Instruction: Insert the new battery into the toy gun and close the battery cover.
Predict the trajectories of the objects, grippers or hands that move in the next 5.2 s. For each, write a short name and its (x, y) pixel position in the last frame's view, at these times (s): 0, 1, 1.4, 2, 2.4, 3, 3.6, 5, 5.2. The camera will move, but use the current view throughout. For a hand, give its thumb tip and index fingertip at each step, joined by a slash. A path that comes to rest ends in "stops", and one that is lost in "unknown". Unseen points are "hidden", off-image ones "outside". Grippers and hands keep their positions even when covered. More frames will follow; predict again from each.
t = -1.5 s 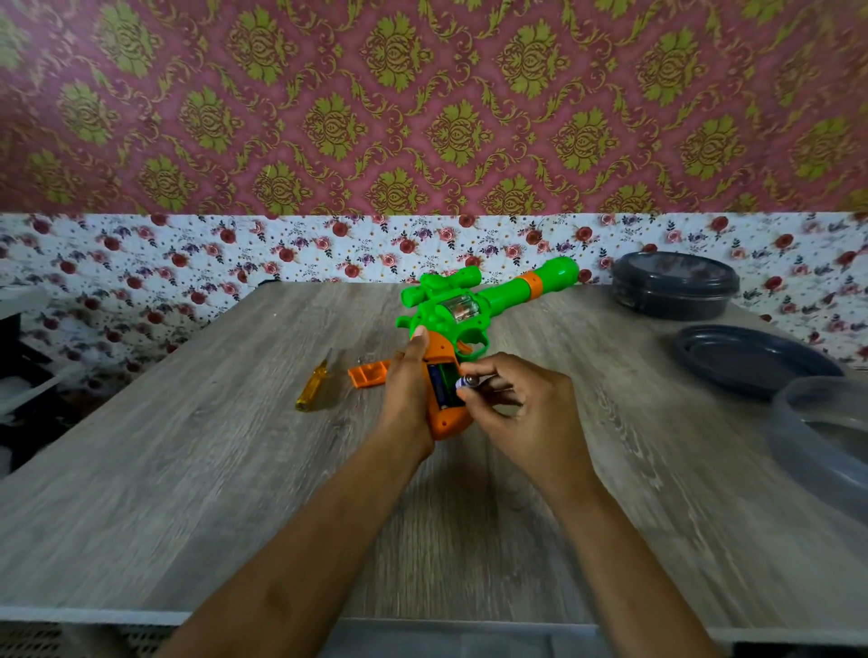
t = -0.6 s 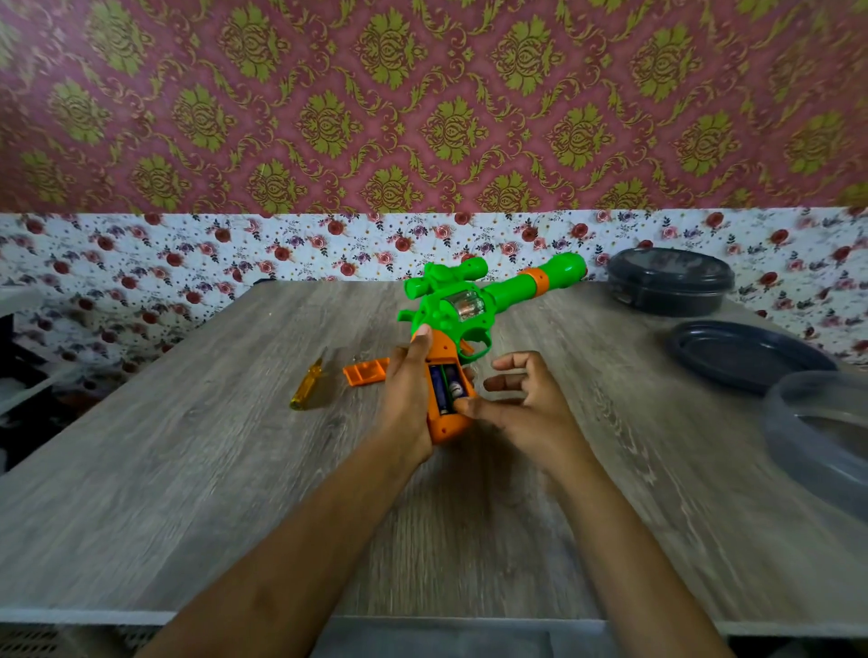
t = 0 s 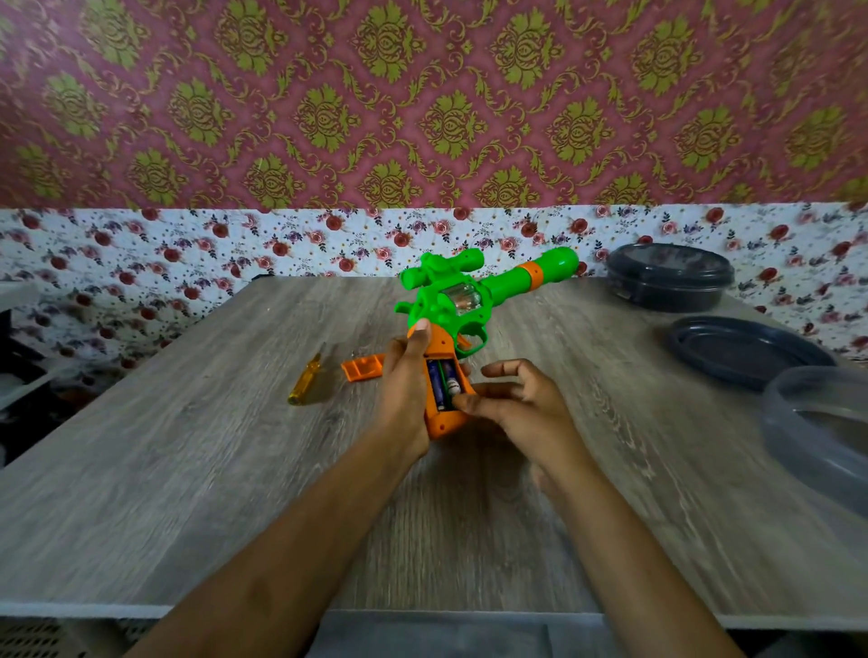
green and orange toy gun: (462, 307) (477, 300) (468, 296) (519, 315) (520, 314) (514, 316) (519, 318) stops
black and silver battery: (452, 380) (457, 385) (451, 380) (476, 402) (474, 405) (479, 405) stops
orange battery cover: (362, 368) (362, 368) (362, 368) (362, 368) (362, 368) (383, 359) (404, 361) (457, 399) (455, 400)
left hand: (427, 321)/(437, 331) (433, 322)/(443, 333) (426, 318)/(438, 331) (462, 329)/(477, 345) (458, 330)/(452, 349) (383, 358)/(380, 343) (402, 356)/(413, 323) (445, 389)/(444, 367) (443, 388)/(440, 366)
right hand: (452, 394)/(476, 368) (457, 401)/(463, 369) (453, 389)/(467, 360) (500, 330)/(482, 344) (482, 363)/(479, 338) (471, 372)/(477, 356) (475, 371)/(479, 355) stops

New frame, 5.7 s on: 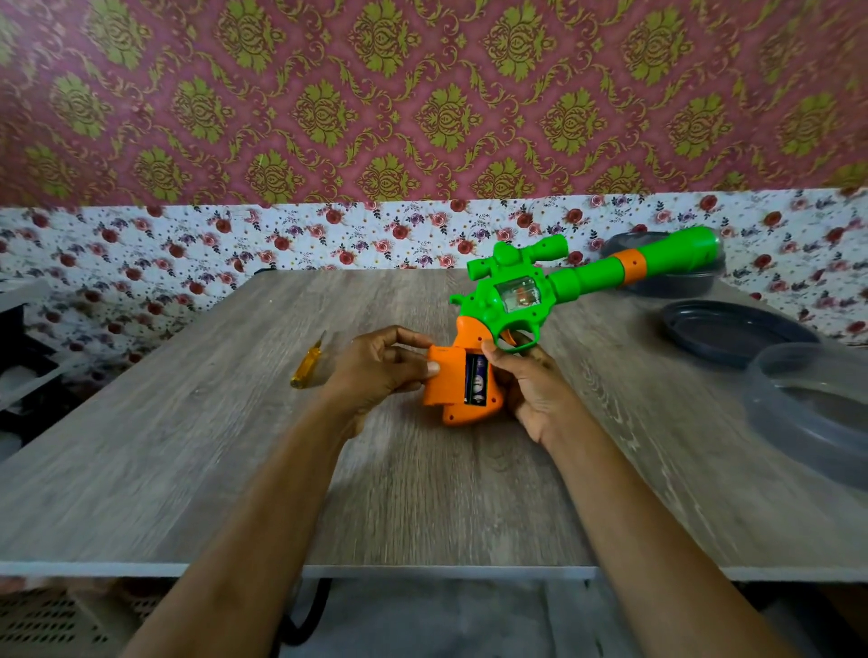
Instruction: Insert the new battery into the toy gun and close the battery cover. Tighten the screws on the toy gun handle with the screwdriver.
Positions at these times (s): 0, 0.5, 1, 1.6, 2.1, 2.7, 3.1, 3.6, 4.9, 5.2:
green and orange toy gun: (518, 300) (513, 296) (506, 289) (511, 293) (517, 290) (531, 295) (525, 292) (514, 296) (493, 314) (492, 315)
orange battery cover: (445, 376) (466, 380) (468, 382) (460, 382) (459, 378) (465, 369) (461, 368) (456, 384) (449, 384) (448, 385)
tiny metal screw: hidden (350, 340) (350, 340) (350, 340) (350, 340) hidden hidden hidden (434, 362) (433, 364)
left hand: (437, 364)/(433, 343) (458, 368)/(454, 352) (459, 369)/(464, 357) (456, 364)/(459, 355) (452, 359)/(454, 349) (339, 326)/(348, 327) (354, 329)/(354, 328) (376, 365)/(369, 354) (432, 360)/(419, 352) (431, 362)/(419, 357)
right hand: (475, 348)/(479, 331) (472, 346)/(475, 330) (472, 349)/(463, 340) (464, 367)/(456, 356) (469, 369)/(461, 349) (472, 359)/(468, 345) (468, 360)/(464, 345) (463, 376)/(455, 357) (448, 369)/(440, 363) (447, 368)/(443, 367)

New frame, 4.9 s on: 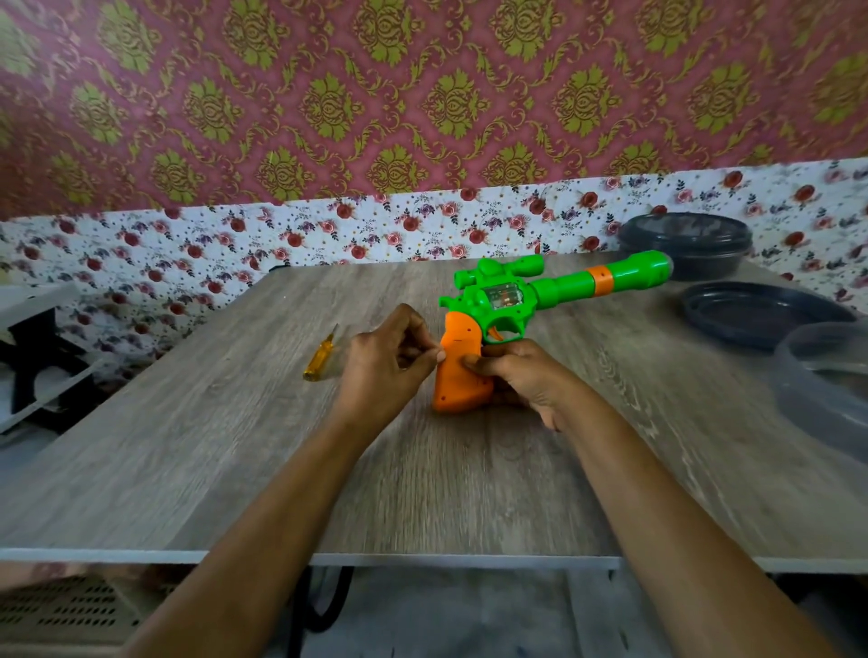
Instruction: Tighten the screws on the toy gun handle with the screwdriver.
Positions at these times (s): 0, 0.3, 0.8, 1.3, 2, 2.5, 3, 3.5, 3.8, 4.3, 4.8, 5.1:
yellow screwdriver: (320, 355) (320, 355) (320, 355) (320, 355) (343, 334) (362, 316) (392, 312) (394, 316) (399, 318) (402, 319) stops
left hand: (441, 350)/(427, 341) (440, 352)/(427, 347) (441, 360)/(435, 351) (442, 363)/(437, 354) (331, 363)/(329, 350) (354, 318)/(349, 299) (368, 286)/(362, 270) (373, 288)/(365, 264) (377, 291)/(376, 268) (383, 293)/(381, 268) (408, 299)/(402, 264) (391, 292)/(378, 265)

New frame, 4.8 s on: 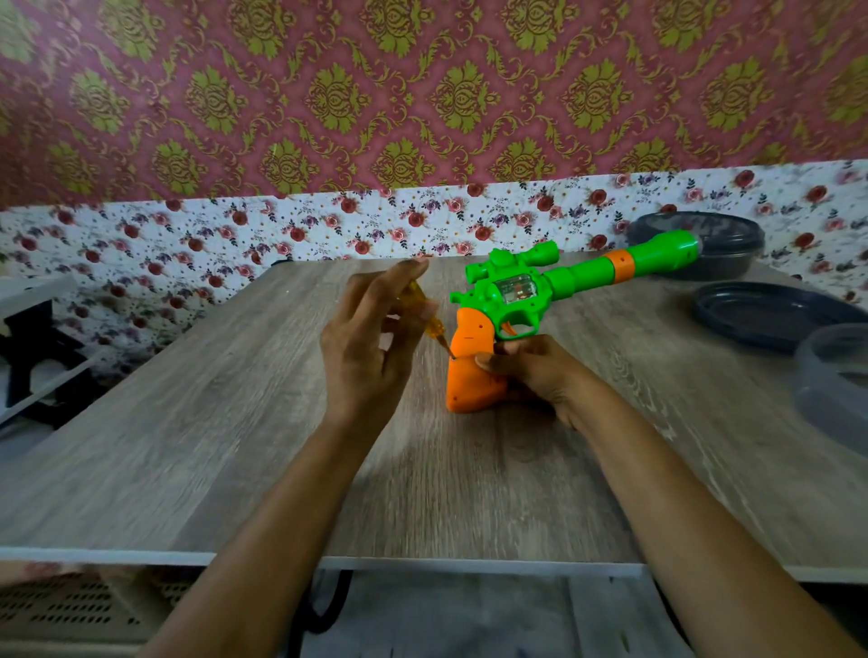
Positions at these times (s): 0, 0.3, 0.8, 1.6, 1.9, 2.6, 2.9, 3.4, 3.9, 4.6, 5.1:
left hand: (423, 292)/(416, 256) (404, 285)/(391, 257) (401, 290)/(395, 252) (419, 290)/(393, 268) (418, 288)/(409, 256) (402, 283)/(392, 240) (398, 281)/(399, 249) (418, 287)/(411, 261) (431, 291)/(422, 263) (406, 288)/(405, 240) (420, 294)/(411, 252)

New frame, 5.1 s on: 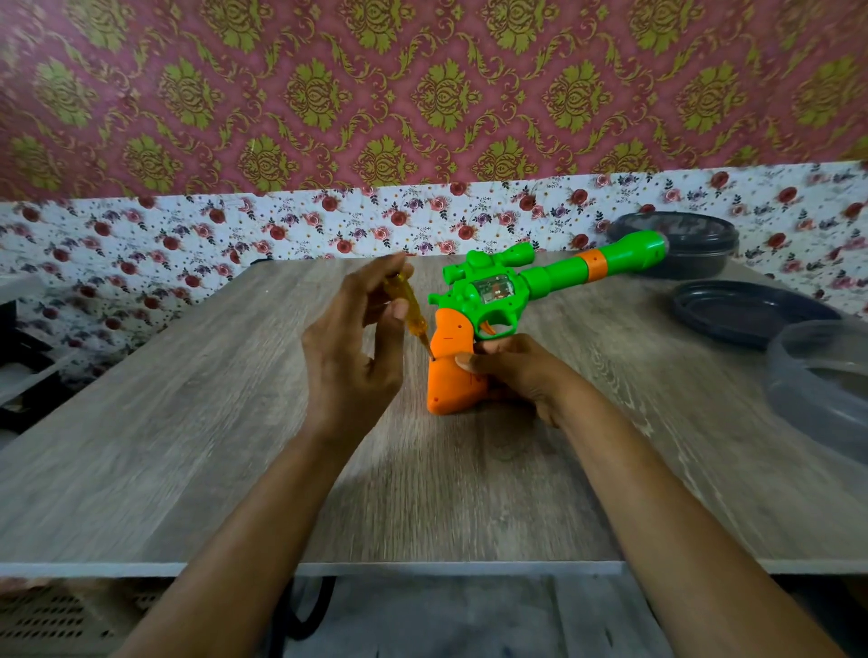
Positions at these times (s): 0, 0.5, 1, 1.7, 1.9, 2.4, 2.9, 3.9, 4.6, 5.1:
green and orange toy gun: (495, 293) (501, 275) (509, 268) (515, 273) (515, 276) (513, 273) (516, 276) (549, 275) (567, 277) (564, 276)
orange battery cover: (448, 374) (446, 366) (451, 362) (451, 361) (451, 361) (450, 360) (451, 360) (472, 366) (489, 370) (486, 373)
yellow screwdriver: (411, 312) (406, 308) (416, 308) (424, 323) (423, 316) (423, 316) (422, 313) (443, 317) (464, 348) (468, 348)
tiny metal screw: (433, 358) (432, 350) (437, 344) (439, 342) (441, 343) (440, 344) (444, 343) (464, 355) (492, 361) (493, 365)
left hand: (397, 293)/(388, 249) (401, 291)/(393, 246) (405, 301)/(411, 252) (428, 305)/(427, 266) (416, 306)/(423, 253) (409, 305)/(424, 255) (411, 310)/(424, 265) (449, 322)/(442, 274) (473, 347)/(470, 297) (475, 347)/(468, 317)
right hand: (455, 359)/(444, 353) (456, 353)/(445, 336) (462, 350)/(448, 332) (464, 350)/(452, 331) (466, 349)/(454, 334) (462, 348)/(450, 332) (464, 349)/(452, 333) (485, 357)/(476, 337) (504, 362)/(491, 337) (501, 364)/(488, 341)

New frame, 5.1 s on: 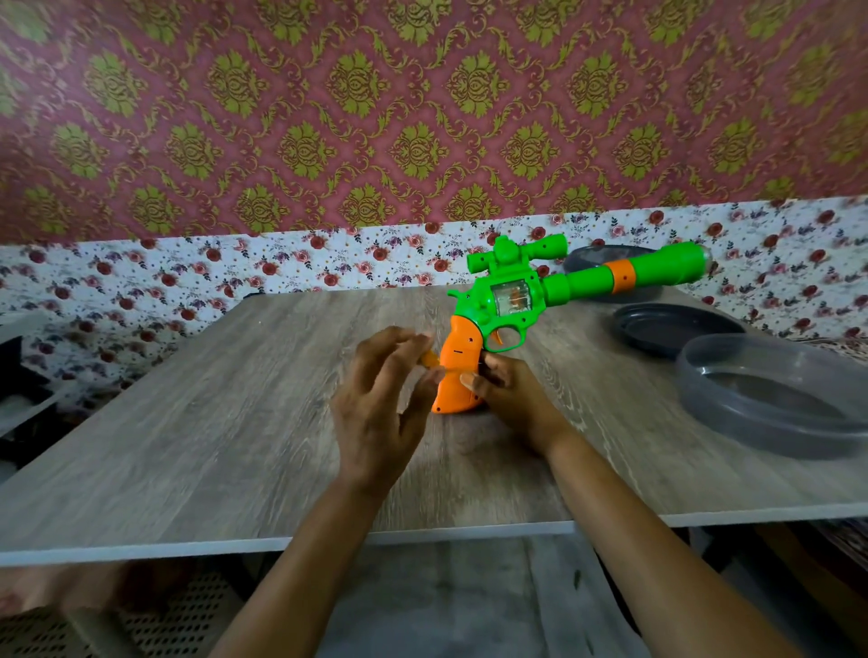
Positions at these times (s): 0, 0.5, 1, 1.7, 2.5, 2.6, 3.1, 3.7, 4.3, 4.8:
yellow screwdriver: (426, 358) (431, 363) (424, 358) (414, 352) (425, 362) (428, 368) (419, 361) (424, 360) (407, 355) (406, 357)
left hand: (431, 357)/(425, 335) (420, 363)/(440, 327) (435, 367)/(440, 356) (403, 355)/(399, 309) (427, 358)/(427, 330) (423, 355)/(424, 348) (412, 349)/(413, 318) (413, 351)/(422, 329) (390, 348)/(392, 309) (396, 349)/(393, 307)

